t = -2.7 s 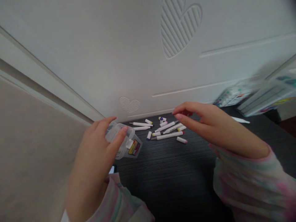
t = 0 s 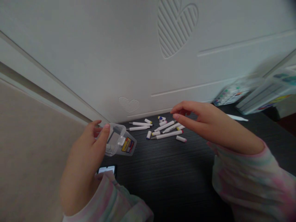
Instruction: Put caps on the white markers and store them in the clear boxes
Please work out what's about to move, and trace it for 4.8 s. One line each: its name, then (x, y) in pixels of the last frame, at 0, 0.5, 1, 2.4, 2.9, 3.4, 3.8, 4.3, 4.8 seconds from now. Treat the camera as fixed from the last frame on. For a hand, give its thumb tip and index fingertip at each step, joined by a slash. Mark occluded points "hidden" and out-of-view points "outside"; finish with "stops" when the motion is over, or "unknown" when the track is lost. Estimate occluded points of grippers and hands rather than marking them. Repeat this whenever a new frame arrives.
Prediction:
clear plastic box with hinged lid and teal clasp: (119, 141) (119, 141) (119, 141) hidden (117, 145) (109, 132) (100, 126) (112, 135) (114, 136)
right hand: (175, 117)/(170, 118) (174, 117)/(170, 117) (175, 118)/(170, 118) (174, 117)/(170, 117) (175, 117)/(170, 117) (174, 118)/(170, 118) (171, 121)/(166, 122) (110, 112)/(109, 121) (105, 109)/(105, 110)

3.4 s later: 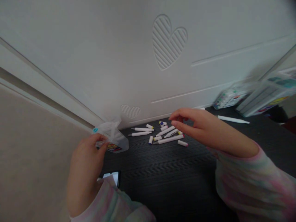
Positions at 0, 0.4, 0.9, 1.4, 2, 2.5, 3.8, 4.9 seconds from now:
clear plastic box with hinged lid and teal clasp: (112, 138) (104, 132) (113, 141) (113, 144) (114, 138) (114, 135) stops
white dual-tip marker with grey nib end: (141, 134) (141, 134) (141, 134) (141, 134) (141, 134) (141, 134) hidden (153, 130)
left hand: (107, 141)/(108, 143) (99, 141)/(100, 143) (101, 148)/(105, 148) (102, 148)/(106, 148) (108, 144)/(110, 138) (108, 139)/(113, 137) (67, 141)/(75, 139) (76, 138)/(82, 136)
right hand: (173, 124)/(169, 124) (170, 127)/(165, 127) (114, 119)/(112, 127) (109, 117)/(109, 117) (111, 113)/(111, 112) (112, 112)/(112, 109) unknown

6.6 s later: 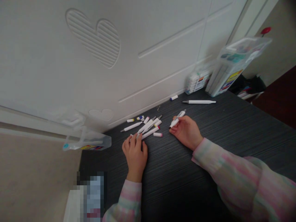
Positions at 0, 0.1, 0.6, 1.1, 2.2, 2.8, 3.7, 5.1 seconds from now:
white marker with red-ended cap: (150, 132) (149, 132) (145, 137) (147, 138) (145, 143) (71, 154) (89, 143) (92, 143)
left hand: (142, 143)/(142, 135) (141, 143)/(142, 137) (137, 144)/(136, 140) (141, 144)/(140, 139) (138, 152)/(139, 148) (57, 161)/(64, 161) (74, 139)/(67, 139) (130, 143)/(130, 139)
right hand: (177, 118)/(178, 120) (177, 118)/(178, 120) (177, 118)/(178, 120) (173, 118)/(173, 121) (173, 118)/(175, 122) stops

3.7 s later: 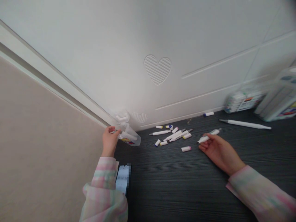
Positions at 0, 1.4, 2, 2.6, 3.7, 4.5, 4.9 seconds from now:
white dual-tip marker with grey nib end: (209, 136) (208, 136) (211, 135) (209, 135) (207, 136) (199, 144) (198, 145)
white marker cap with yellow end: (163, 143) (163, 143) (163, 143) (163, 143) (172, 152) (182, 157) (181, 157)
left hand: (120, 129)/(115, 128) (157, 146)/(157, 143) (154, 145)/(154, 142) (154, 145)/(154, 143) (171, 153)/(176, 157) (180, 161)/(177, 157) (180, 161)/(176, 157)
right hand: (205, 135)/(207, 137) (205, 134)/(208, 138) (206, 136)/(206, 135) (205, 133)/(206, 137) (201, 134)/(207, 140) (194, 139)/(199, 146) (193, 139)/(198, 146)

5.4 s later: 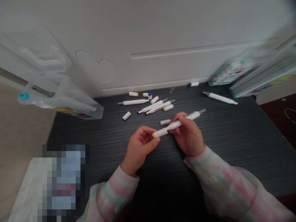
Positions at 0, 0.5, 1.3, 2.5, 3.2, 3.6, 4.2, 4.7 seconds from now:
white dual-tip marker with grey nib end: (185, 120) (178, 124) (168, 126) (160, 133) (163, 140) (162, 143) (162, 144) (164, 147)
white marker cap with yellow end: (160, 133) (156, 131) (151, 137) (146, 142) (142, 146) (141, 150) (141, 152) (144, 154)
left hand: (161, 139)/(155, 135) (157, 138)/(152, 131) (158, 136)/(154, 133) (145, 128)/(152, 136) (122, 122)/(147, 124) (124, 122)/(148, 124) (125, 122)/(146, 125) (140, 126)/(147, 129)
right hand: (178, 116)/(178, 122) (170, 125)/(169, 126) (159, 133)/(161, 129) (164, 127)/(159, 131) (163, 130)/(166, 139) (163, 132)/(164, 141) (163, 133)/(163, 142) (164, 138)/(166, 146)

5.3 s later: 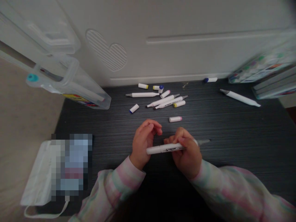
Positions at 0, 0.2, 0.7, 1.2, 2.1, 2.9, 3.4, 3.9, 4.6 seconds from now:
white dual-tip marker with grey nib end: (176, 147) (176, 147) (176, 147) (175, 148) (193, 114) (137, 26) hidden hidden hidden
white marker cap with yellow end: (154, 150) (154, 150) (154, 151) (155, 151) (169, 137) (160, 90) (127, 83) hidden hidden
left hand: (153, 124)/(161, 128) (153, 125)/(161, 128) (155, 125)/(162, 130) (156, 126)/(160, 134) (189, 130)/(183, 129) unknown
right hand: (177, 138)/(179, 146) (178, 139)/(180, 147) (178, 138)/(180, 148) (177, 138)/(181, 147) (190, 100)/(185, 110) (208, 67)/(198, 71) (197, 81)/(183, 82) (188, 90)/(183, 93) (170, 105)/(173, 104)

